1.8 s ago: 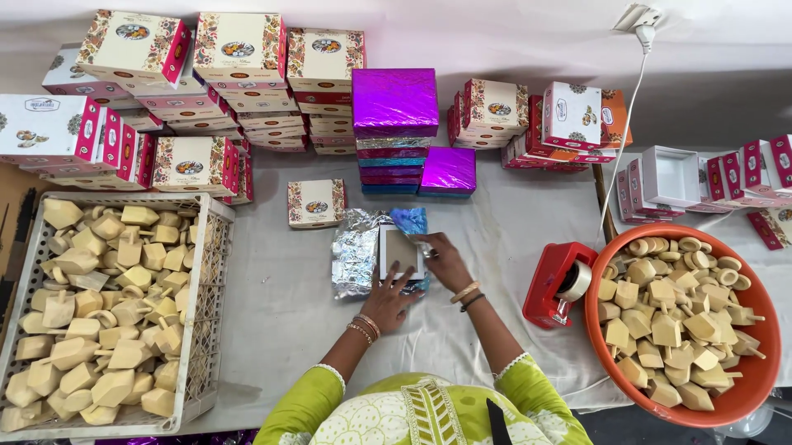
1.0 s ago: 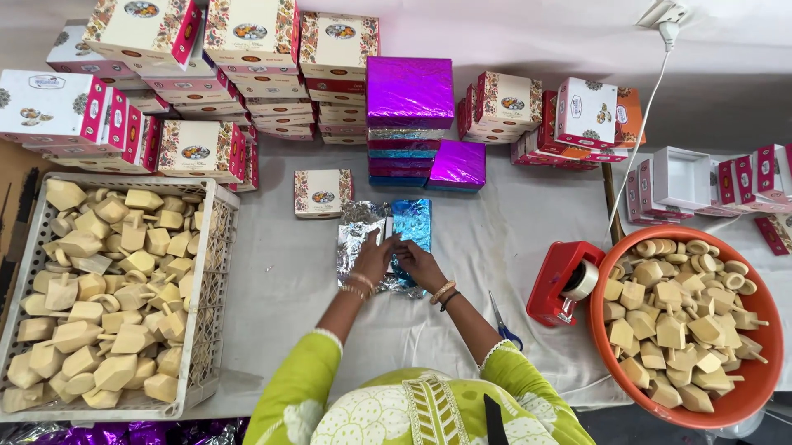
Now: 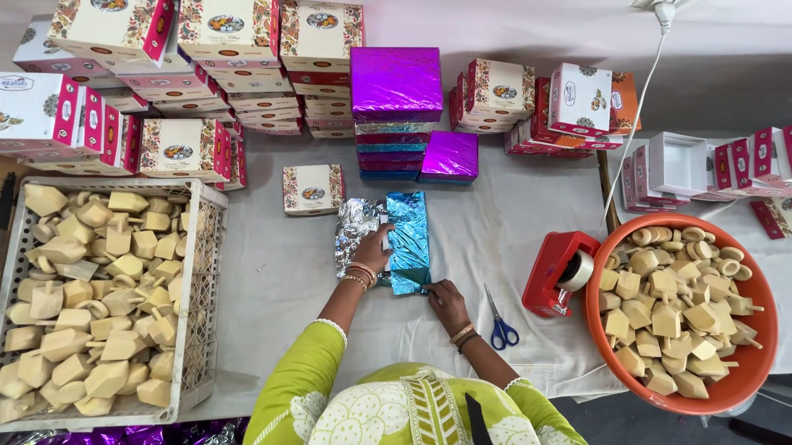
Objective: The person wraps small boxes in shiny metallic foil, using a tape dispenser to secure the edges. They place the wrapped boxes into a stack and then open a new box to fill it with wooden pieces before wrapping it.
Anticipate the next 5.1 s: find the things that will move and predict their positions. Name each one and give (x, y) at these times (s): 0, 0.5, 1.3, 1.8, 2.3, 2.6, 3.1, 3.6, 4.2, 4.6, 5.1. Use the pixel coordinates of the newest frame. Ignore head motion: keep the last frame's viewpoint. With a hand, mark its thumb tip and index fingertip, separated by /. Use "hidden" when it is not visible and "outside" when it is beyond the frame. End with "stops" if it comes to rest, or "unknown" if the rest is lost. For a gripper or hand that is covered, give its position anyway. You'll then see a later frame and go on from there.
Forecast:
left hand: (393, 252)/(394, 226) (393, 253)/(392, 225) (395, 259)/(388, 228) (393, 260)/(389, 222) (386, 257)/(388, 242) (386, 257)/(388, 244) (388, 233)/(383, 225) (396, 218)/(388, 211) (385, 247)/(378, 231) stops
right hand: (432, 293)/(426, 286) (413, 254)/(413, 235) (409, 236)/(398, 223) (407, 230)/(403, 223) (397, 254)/(392, 227) (397, 258)/(393, 225) (401, 252)/(396, 226) (402, 250)/(399, 225) (394, 256)/(392, 227) (394, 258)/(391, 227) (391, 252)/(394, 226)

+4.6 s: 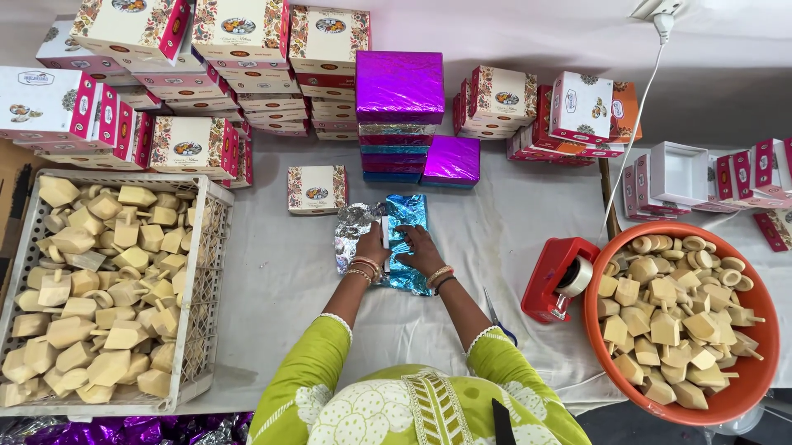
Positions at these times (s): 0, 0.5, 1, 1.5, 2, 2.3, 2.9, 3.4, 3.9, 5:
blue and silver foil wrapper: (385, 241) (384, 243) (382, 243) (398, 244) (406, 245) (404, 245) (403, 246) (403, 245) (402, 245) (408, 251)
left hand: (389, 250)/(380, 232) (388, 254)/(382, 236) (356, 256)/(331, 238) (385, 246)/(382, 237) (408, 244)/(404, 242) (411, 249)/(410, 249) (414, 280)/(421, 258) (392, 297)/(399, 283) (391, 310)/(396, 302) (403, 250)/(401, 232)
right hand: (397, 259)/(395, 228) (394, 252)/(398, 227) (390, 258)/(395, 229) (381, 290)/(384, 269) (391, 294)/(387, 272) (422, 262)/(422, 259) (406, 229)/(400, 214) (405, 227)/(400, 210) (405, 227)/(400, 209) (422, 244)/(429, 228)

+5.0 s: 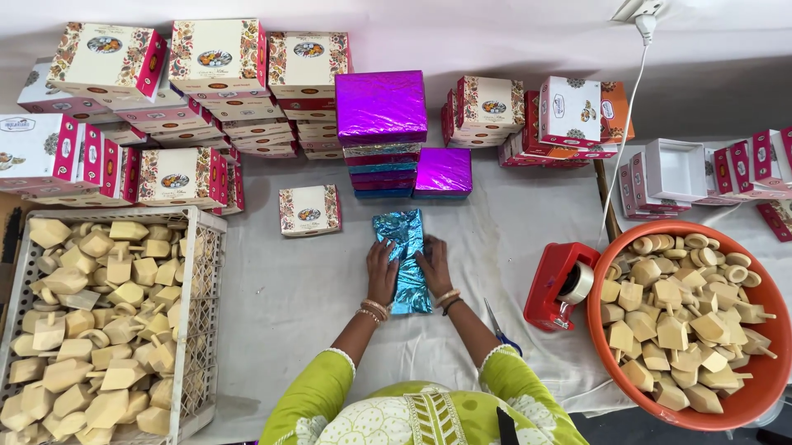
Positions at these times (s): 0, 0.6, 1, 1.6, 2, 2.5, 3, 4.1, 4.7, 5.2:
left hand: (398, 260)/(395, 242) (399, 256)/(390, 235) (405, 258)/(396, 235) (411, 262)/(398, 233) (402, 261)/(393, 241) (400, 254)/(403, 242) (406, 276)/(409, 249) (402, 319)/(409, 296) (408, 277)/(402, 229) (404, 284)/(404, 227)
right hand: (417, 252)/(423, 235) (406, 225)/(408, 226) (414, 215)/(414, 212) (412, 247)/(414, 234) (409, 243)/(412, 234) (407, 238)/(404, 228) (401, 230)/(409, 228) (404, 269)/(399, 228) (410, 269)/(404, 222) (531, 314)/(533, 313)

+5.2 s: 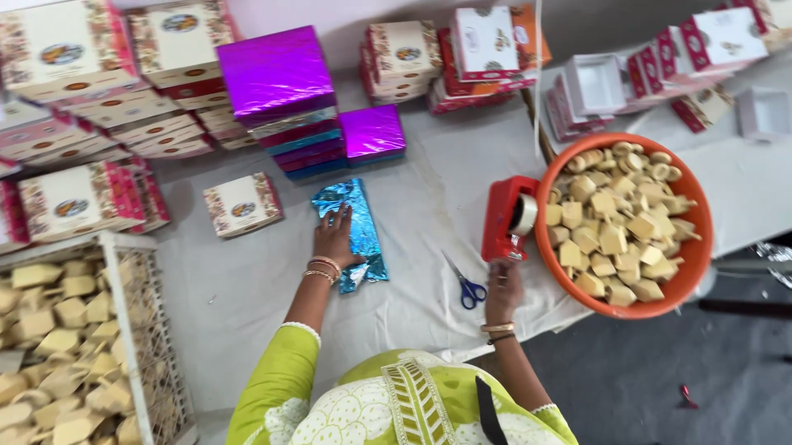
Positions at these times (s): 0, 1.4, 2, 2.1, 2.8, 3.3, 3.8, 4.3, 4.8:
left hand: (363, 264)/(349, 207) (362, 262)/(349, 205) (363, 265)/(350, 207) (363, 264)/(349, 206) (365, 265)/(350, 206) (364, 265)/(352, 208) (366, 265)/(353, 208) (370, 256)/(348, 205) (339, 219)/(313, 207)
right hand: (491, 264)/(493, 262) (516, 258)/(523, 261) (518, 261)/(519, 261) (516, 261)/(519, 262) (386, 245)/(388, 242) (359, 225)/(362, 224) (363, 221)/(378, 212) (358, 229)/(375, 210) (356, 235)/(369, 207)

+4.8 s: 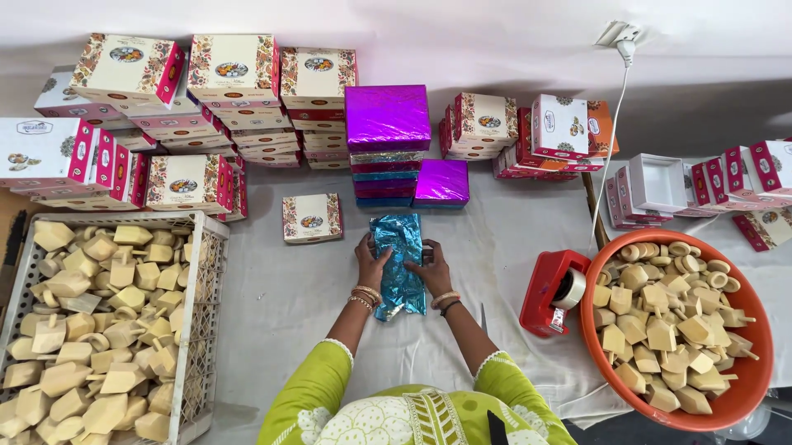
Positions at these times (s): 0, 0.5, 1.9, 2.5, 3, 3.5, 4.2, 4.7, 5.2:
left hand: (391, 247)/(370, 231) (394, 252)/(384, 238) (392, 251)/(390, 242) (374, 250)/(370, 249) (382, 261)/(369, 254) (380, 257)/(380, 252) (384, 267)/(391, 253) (375, 278)/(375, 255) (393, 277)/(388, 253)
right hand: (405, 263)/(422, 241) (404, 270)/(417, 238) (398, 270)/(392, 257) (398, 266)/(390, 254) stops

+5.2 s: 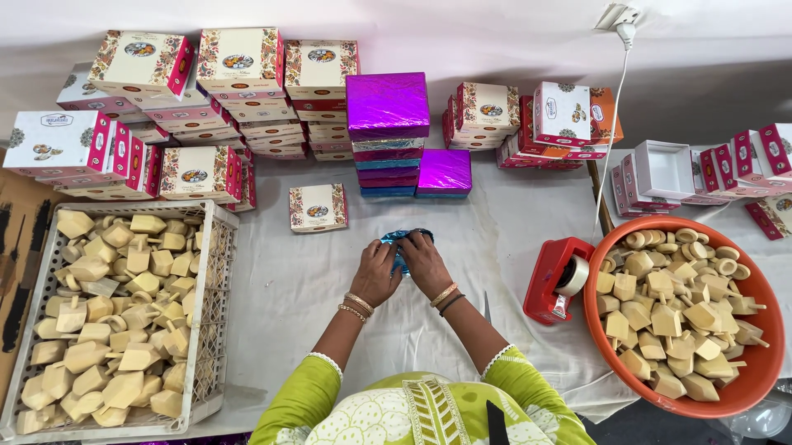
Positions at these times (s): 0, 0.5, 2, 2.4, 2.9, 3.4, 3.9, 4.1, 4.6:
left hand: (399, 268)/(395, 245) (403, 269)/(402, 242) (401, 268)/(400, 242) (403, 265)/(402, 242) (406, 266)/(412, 235) (406, 268)/(410, 242) (405, 266)/(405, 233) (403, 268)/(412, 240) (404, 270)/(407, 240)
right hand: (404, 253)/(398, 241) (412, 238)/(402, 223) (439, 223)/(446, 215) (417, 242)/(433, 232) (420, 236)/(427, 237) (421, 246)/(428, 234) (420, 247)/(422, 235) (421, 247)/(421, 233) (426, 242)/(426, 225)

